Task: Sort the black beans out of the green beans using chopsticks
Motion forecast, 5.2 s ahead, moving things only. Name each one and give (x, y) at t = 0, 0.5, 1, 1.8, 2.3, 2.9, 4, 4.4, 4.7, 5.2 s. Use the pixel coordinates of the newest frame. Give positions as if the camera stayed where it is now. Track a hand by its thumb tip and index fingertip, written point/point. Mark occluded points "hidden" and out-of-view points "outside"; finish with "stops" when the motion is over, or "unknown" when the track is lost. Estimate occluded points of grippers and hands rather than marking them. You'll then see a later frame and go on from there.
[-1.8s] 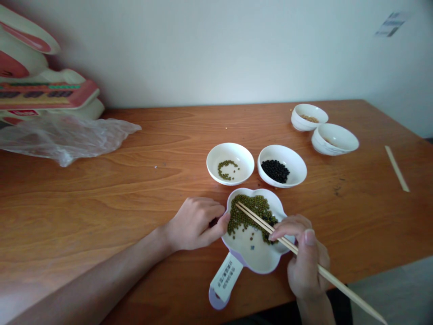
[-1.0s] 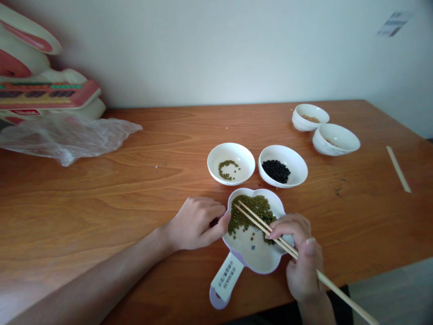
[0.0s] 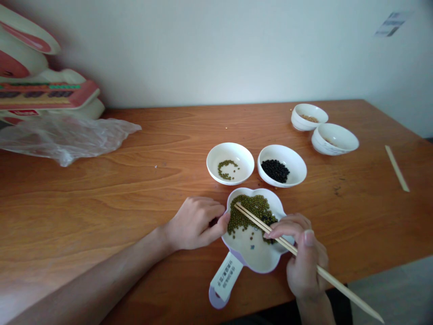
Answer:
pair of wooden chopsticks: (303, 258) (302, 258) (302, 258) (299, 257) (299, 258) (305, 258) (296, 259) (293, 259) (292, 260) (296, 260)
right hand: (308, 237)/(272, 239) (324, 254)/(272, 241) (304, 237)/(272, 239) (302, 238)/(269, 239) (301, 239)/(268, 238) (313, 240)/(275, 242) (319, 256)/(268, 241) (308, 253)/(266, 240) (301, 244)/(265, 239) (311, 249)/(267, 240)

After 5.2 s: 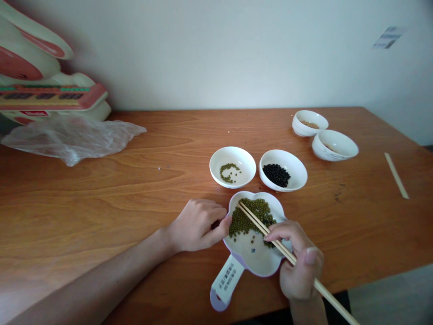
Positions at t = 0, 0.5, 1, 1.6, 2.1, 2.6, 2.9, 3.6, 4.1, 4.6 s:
pair of wooden chopsticks: (297, 264) (304, 263) (311, 247) (315, 262) (309, 279) (315, 292) (318, 286) (338, 296) (342, 304) (336, 309)
right hand: (312, 253)/(269, 243) (352, 274)/(283, 251) (370, 264)/(291, 230) (331, 246)/(287, 241) (356, 283)/(285, 277) (344, 275)/(288, 291) (339, 269)/(290, 281) (352, 266)/(304, 283) (400, 316)/(311, 296) outside/(304, 300)

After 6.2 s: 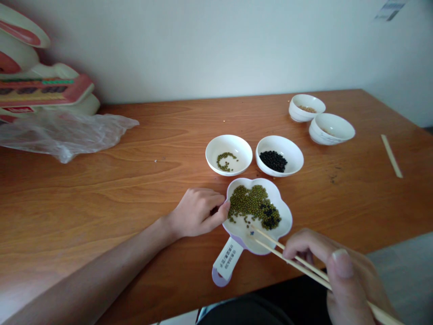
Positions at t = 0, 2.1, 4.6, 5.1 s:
pair of wooden chopsticks: hidden (338, 267) (338, 266) (336, 243)

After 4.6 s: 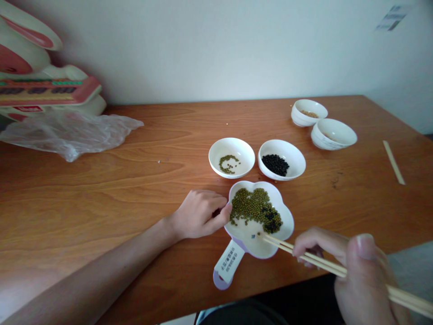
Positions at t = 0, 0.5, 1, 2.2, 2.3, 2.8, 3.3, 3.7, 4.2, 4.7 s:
pair of wooden chopsticks: (341, 272) (338, 249) (336, 231) (336, 248) (335, 250) (328, 245) (314, 236) (313, 243) (335, 202) (340, 198)
flower-shaped white and purple dish with handle: (258, 219) (258, 219) (258, 219) (265, 227) (264, 230) (259, 227) (245, 227) (245, 226) (250, 222) (252, 220)
left hand: (232, 207)/(217, 219) (231, 207)/(218, 219) (231, 207)/(219, 218) (221, 273)/(214, 259) (241, 286)/(219, 255) (236, 278)/(223, 260) (204, 259)/(203, 244) (195, 251)/(199, 239) (195, 240)/(193, 229) (247, 262)/(222, 264)

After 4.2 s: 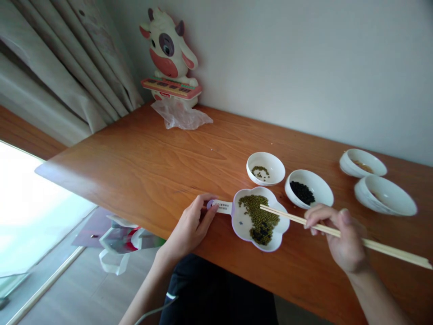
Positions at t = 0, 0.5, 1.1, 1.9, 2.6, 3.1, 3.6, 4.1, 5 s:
pair of wooden chopsticks: (340, 235) (350, 239) (355, 233) (349, 230) (346, 236) (351, 240) (358, 245) stops
flower-shaped white and purple dish with handle: (259, 218) (261, 219) (267, 216) (273, 215) stops
left hand: (216, 207)/(217, 201) (244, 245)/(226, 234) (246, 239)/(238, 238) (245, 222)/(237, 231) (245, 225)/(235, 234) stops
right hand: (348, 215)/(310, 229) (355, 217)/(321, 240) (370, 215)/(331, 235) (372, 211)/(331, 234) (361, 224)/(326, 241) (356, 225)/(321, 241) (381, 240)/(331, 247) (371, 233)/(327, 246) (384, 236)/(334, 247)

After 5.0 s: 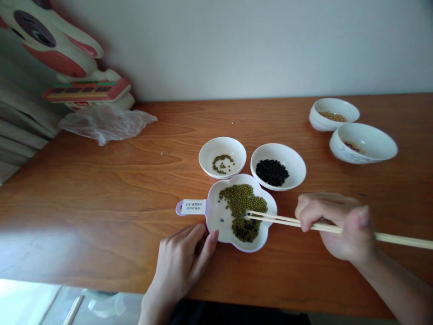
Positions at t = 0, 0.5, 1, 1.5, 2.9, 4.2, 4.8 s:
pair of wooden chopsticks: (338, 230) (340, 200) (331, 225) (325, 227) (324, 234) (300, 223) (280, 233)
right hand: (364, 215)/(310, 237) outside/(348, 208) (334, 202)/(296, 228) (320, 207)/(291, 231) (356, 221)/(303, 240) (303, 214)/(274, 222) (293, 234)/(260, 228)

